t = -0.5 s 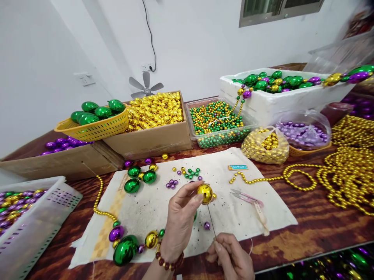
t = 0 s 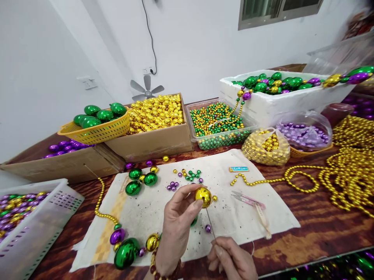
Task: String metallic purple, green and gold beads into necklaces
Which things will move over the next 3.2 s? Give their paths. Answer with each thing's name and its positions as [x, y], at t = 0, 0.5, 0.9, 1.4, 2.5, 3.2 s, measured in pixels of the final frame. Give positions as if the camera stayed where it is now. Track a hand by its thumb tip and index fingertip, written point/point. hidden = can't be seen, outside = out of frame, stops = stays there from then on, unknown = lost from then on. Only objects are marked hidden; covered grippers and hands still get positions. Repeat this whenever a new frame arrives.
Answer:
large metallic gold bead: [203, 198] [201, 193] [198, 197] [195, 196] [193, 194] [196, 200]
left hand: [199, 201]/[199, 187] [195, 193]/[198, 185] [197, 199]/[196, 187] [195, 197]/[193, 186] [193, 194]/[192, 184] [196, 203]/[194, 188]
right hand: [217, 246]/[210, 250] [219, 249]/[212, 251] [217, 242]/[210, 243] [218, 255]/[212, 253] stops

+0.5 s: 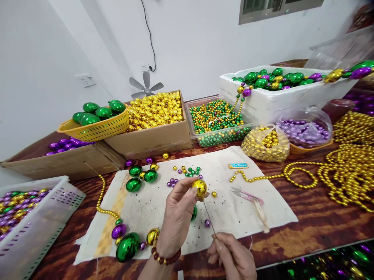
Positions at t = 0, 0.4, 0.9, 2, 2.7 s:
large metallic gold bead: [199, 189] [197, 192] [194, 191] [192, 190] [194, 195]
left hand: [194, 189]/[196, 181] [196, 195]/[195, 183] [194, 193]/[192, 182] [192, 190]/[191, 180] [195, 199]/[193, 184]
right hand: [217, 242]/[211, 244] [215, 236]/[209, 237] [216, 249]/[210, 247] stops

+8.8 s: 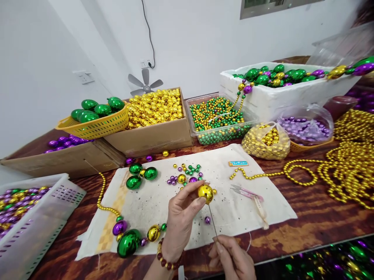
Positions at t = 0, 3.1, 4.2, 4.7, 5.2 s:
large metallic gold bead: [205, 194] [190, 192] [198, 196] [211, 209] [228, 199]
long threaded beading needle: hidden hidden hidden [210, 203] [226, 188]
left hand: [202, 197]/[200, 182] [191, 192]/[189, 183] [198, 202]/[196, 186] [213, 213]/[209, 199] [192, 181]/[195, 178]

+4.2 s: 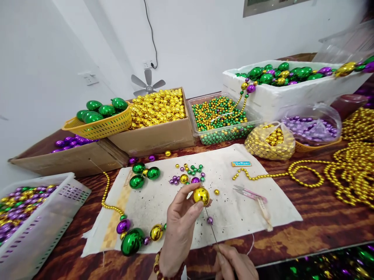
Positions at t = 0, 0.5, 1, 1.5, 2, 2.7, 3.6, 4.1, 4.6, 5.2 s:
large metallic gold bead: [200, 197] [214, 210] [231, 200] [228, 204] [229, 217] [227, 214] [234, 208] [233, 211] [234, 213] [222, 226]
large metallic purple bead: [195, 181] [195, 181] [195, 181] hidden hidden hidden [207, 177] [212, 178] [213, 181] [200, 178]
small green bead: hidden hidden hidden hidden [208, 173] [214, 181] [229, 197] [229, 199] [229, 201] [216, 214]
long threaded beading needle: hidden [213, 204] [229, 188] [224, 193] [224, 206] [223, 205] [229, 196] [228, 196] [228, 198] [212, 206]
left hand: [201, 203]/[198, 187] [216, 214]/[211, 199] [194, 181]/[198, 179] [205, 178]/[206, 178] [206, 172]/[209, 172] [219, 186]/[219, 173] [208, 181]/[208, 173] [210, 178]/[212, 169] [214, 186]/[210, 173] [197, 181]/[196, 170]

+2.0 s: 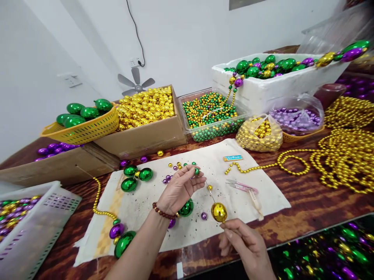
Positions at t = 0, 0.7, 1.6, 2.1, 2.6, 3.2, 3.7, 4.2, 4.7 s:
large metallic gold bead: [219, 212] [218, 209] [225, 203] [224, 205] [225, 208] [213, 221] [211, 223] [212, 219] [208, 216]
large metallic purple bead: hidden hidden [196, 175] [200, 175] [201, 178] [187, 177] [184, 178] [192, 183] [193, 186]
small green bead: [197, 171] [203, 178] [220, 192] [220, 195] [220, 196] [208, 210] [206, 212] [207, 207] [204, 205]
long threaded beading needle: [214, 202] [214, 201] [220, 191] [219, 192] [219, 193] [204, 203] stops
left hand: [195, 170]/[198, 170] [208, 182]/[208, 170] [197, 178]/[198, 170] [199, 176]/[201, 166] [202, 184]/[199, 171] [185, 180]/[184, 169] [182, 180]/[181, 169] [190, 186]/[189, 174] [192, 191]/[189, 179]
right hand: [228, 230]/[221, 232] [228, 226]/[222, 227] [232, 218]/[227, 220] [232, 220]/[227, 224] [232, 222]/[226, 225] [222, 236]/[216, 240] [219, 238]/[213, 242] [218, 233]/[212, 239] [214, 229]/[209, 238]

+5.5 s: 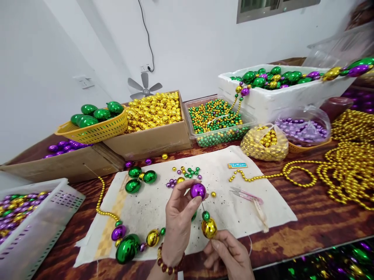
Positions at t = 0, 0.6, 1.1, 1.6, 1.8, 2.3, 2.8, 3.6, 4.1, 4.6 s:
large metallic gold bead: [209, 228] [209, 230] [207, 226] [210, 234] [209, 229] [208, 225] [217, 218] [222, 210] [222, 217] [223, 217]
large metallic purple bead: [198, 191] [192, 190] [193, 191] [189, 186] [194, 191] [199, 198] [207, 195] [214, 187] [209, 193] [210, 193]
small green bead: [206, 216] [204, 217] [202, 214] [204, 221] [204, 216] [204, 213] [212, 207] [218, 200] [216, 205] [217, 205]
small green bead: hidden hidden hidden hidden hidden hidden hidden [191, 169] [200, 173] [202, 173]
long threaded beading needle: [204, 210] [202, 211] [200, 210] [202, 214] [202, 211] [203, 209] [210, 203] [217, 195] [214, 202] [216, 202]
left hand: [198, 197]/[194, 182] [193, 194]/[189, 182] [192, 195]/[190, 183] [185, 187]/[185, 178] [190, 191]/[190, 180] [197, 199]/[197, 188] [198, 193]/[201, 182] [199, 171]/[200, 169] [199, 172]/[202, 171] [201, 172]/[205, 170]
right hand: [214, 239]/[209, 247] [214, 240]/[210, 252] [213, 237]/[210, 247] [217, 245]/[214, 257] [216, 241]/[212, 250] [216, 237]/[212, 246] [222, 225]/[219, 234] [229, 221]/[225, 227] [231, 229]/[228, 238] [233, 228]/[230, 239]

